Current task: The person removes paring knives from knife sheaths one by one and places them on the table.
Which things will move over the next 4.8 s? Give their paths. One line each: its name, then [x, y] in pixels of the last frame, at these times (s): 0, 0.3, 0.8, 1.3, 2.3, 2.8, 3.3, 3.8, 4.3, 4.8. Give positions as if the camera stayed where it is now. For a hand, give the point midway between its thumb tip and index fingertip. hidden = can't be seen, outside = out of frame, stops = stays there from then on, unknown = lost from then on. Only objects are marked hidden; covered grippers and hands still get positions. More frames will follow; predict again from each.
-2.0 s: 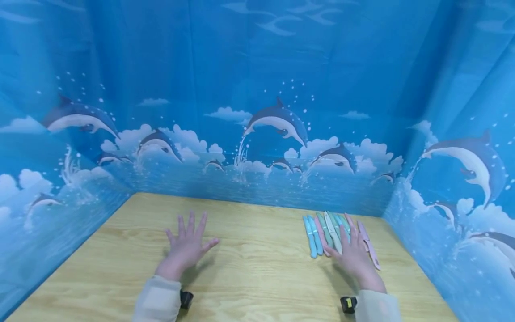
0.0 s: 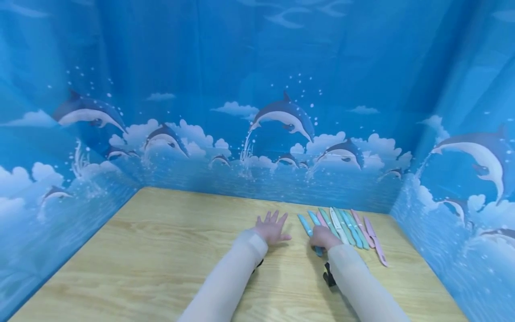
blue-handled paring knife: [311, 234] [310, 234] [306, 232] [297, 235] [282, 245] [283, 244] stops
blue knife sheath: [305, 223] [299, 224] [295, 226] [286, 232] [268, 245] stops

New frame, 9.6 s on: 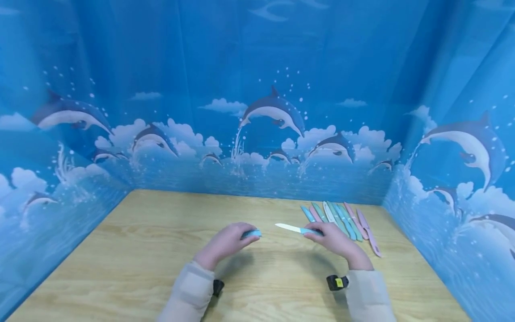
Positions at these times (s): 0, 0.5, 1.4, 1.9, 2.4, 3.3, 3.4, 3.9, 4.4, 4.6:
blue-handled paring knife: [302, 231] [304, 223] [282, 212] [280, 216] stops
blue knife sheath: [252, 234] [258, 229] [262, 208] hidden hidden [271, 211] stops
left hand: [258, 236] [261, 229] [261, 211] [267, 218] stops
right hand: [302, 234] [306, 227] [282, 218] [279, 219] [282, 225] [280, 222] [284, 219] [307, 225] [310, 230] [312, 226]

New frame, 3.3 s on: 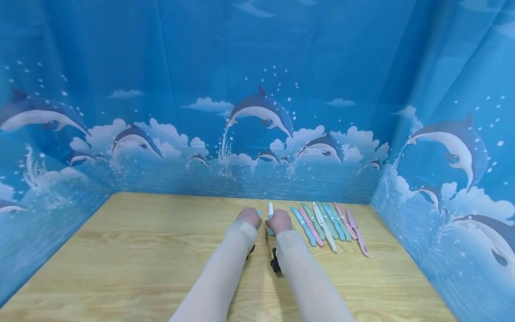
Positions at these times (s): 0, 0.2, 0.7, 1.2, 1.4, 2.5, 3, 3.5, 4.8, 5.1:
blue-handled paring knife: [305, 226] [305, 226] [304, 225] [302, 223] [302, 223] [301, 226] [305, 222] [305, 214] [272, 229] [266, 235]
blue knife sheath: [298, 216] [298, 216] [298, 216] [297, 214] [296, 215] [296, 217] [296, 215] [295, 207] [262, 227] [255, 233]
left hand: [255, 223] [256, 223] [256, 223] [256, 223] [256, 223] [256, 223] [257, 222] [254, 206] [263, 214] [261, 226]
right hand: [269, 223] [273, 220] [296, 226] [300, 231] [301, 227] [302, 232] [307, 223] [306, 217] [272, 231] [266, 237]

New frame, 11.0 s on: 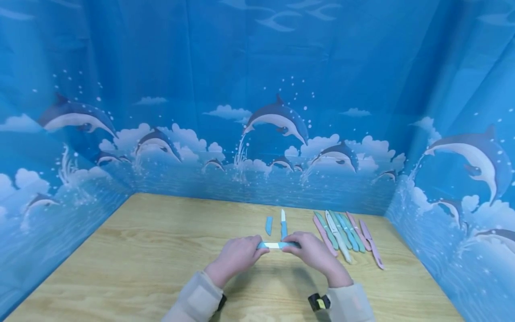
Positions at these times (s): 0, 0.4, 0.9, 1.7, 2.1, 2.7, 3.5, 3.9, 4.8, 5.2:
blue-handled paring knife: [281, 246] [281, 246] [282, 246] [283, 246] [284, 246] [285, 246] [291, 239] [290, 230] [251, 218] [250, 221]
blue knife sheath: [260, 246] [260, 246] [260, 246] [259, 246] [259, 246] [258, 246] [254, 238] [244, 229] [235, 223] [233, 228]
left hand: [262, 252] [262, 252] [262, 252] [262, 253] [261, 253] [260, 252] [255, 244] [243, 232] [236, 222] [233, 223]
right hand: [280, 247] [281, 248] [281, 248] [282, 249] [283, 249] [284, 248] [291, 241] [290, 234] [250, 221] [249, 223]

